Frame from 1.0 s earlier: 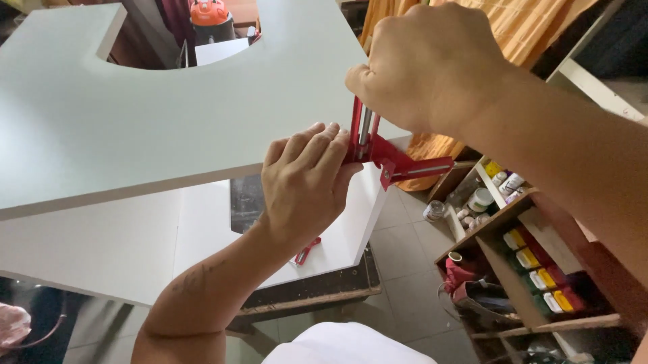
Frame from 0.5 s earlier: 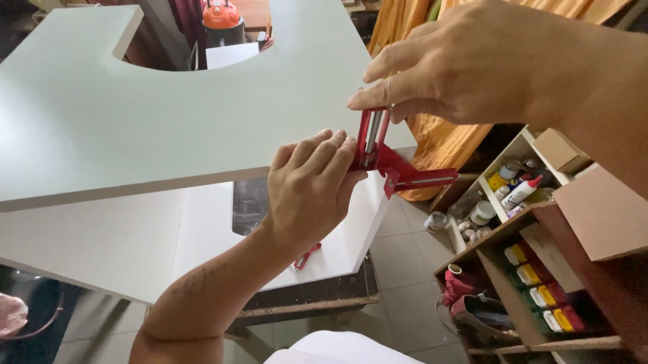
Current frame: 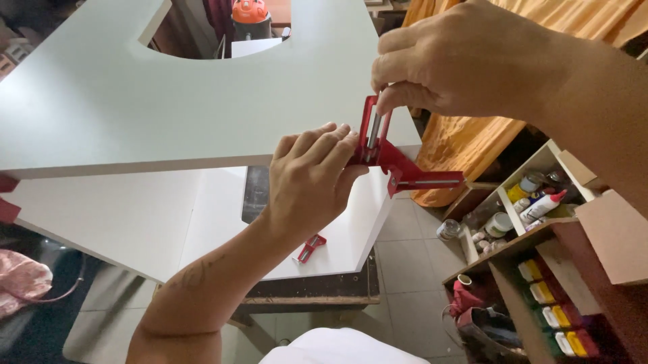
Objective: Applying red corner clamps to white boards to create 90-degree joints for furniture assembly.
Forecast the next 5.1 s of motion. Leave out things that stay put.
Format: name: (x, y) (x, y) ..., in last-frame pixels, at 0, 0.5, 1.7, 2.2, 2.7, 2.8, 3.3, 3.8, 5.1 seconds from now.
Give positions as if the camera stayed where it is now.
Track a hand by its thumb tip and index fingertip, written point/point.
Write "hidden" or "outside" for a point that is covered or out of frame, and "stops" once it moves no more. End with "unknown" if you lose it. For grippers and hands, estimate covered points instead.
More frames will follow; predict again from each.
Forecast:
red corner clamp: (313, 244) (313, 244) (313, 244) (313, 244) (313, 244) (313, 244) (321, 218) (313, 248) (434, 66)
left hand: (370, 161)/(357, 140) (368, 158)/(357, 141) (338, 139)/(344, 139) (346, 147)/(342, 137) (297, 242)/(293, 237) (308, 252)/(297, 247) (321, 234)/(304, 242) (290, 261)/(287, 264) (420, 126)/(412, 121)
right hand: (378, 107)/(384, 88) (369, 115)/(416, 91) (412, 153)/(409, 140) (431, 137)/(422, 130) (485, 218)/(485, 218) (469, 240)/(468, 241) (459, 353)/(455, 351) (468, 304)/(463, 306) (428, 107)/(415, 113)

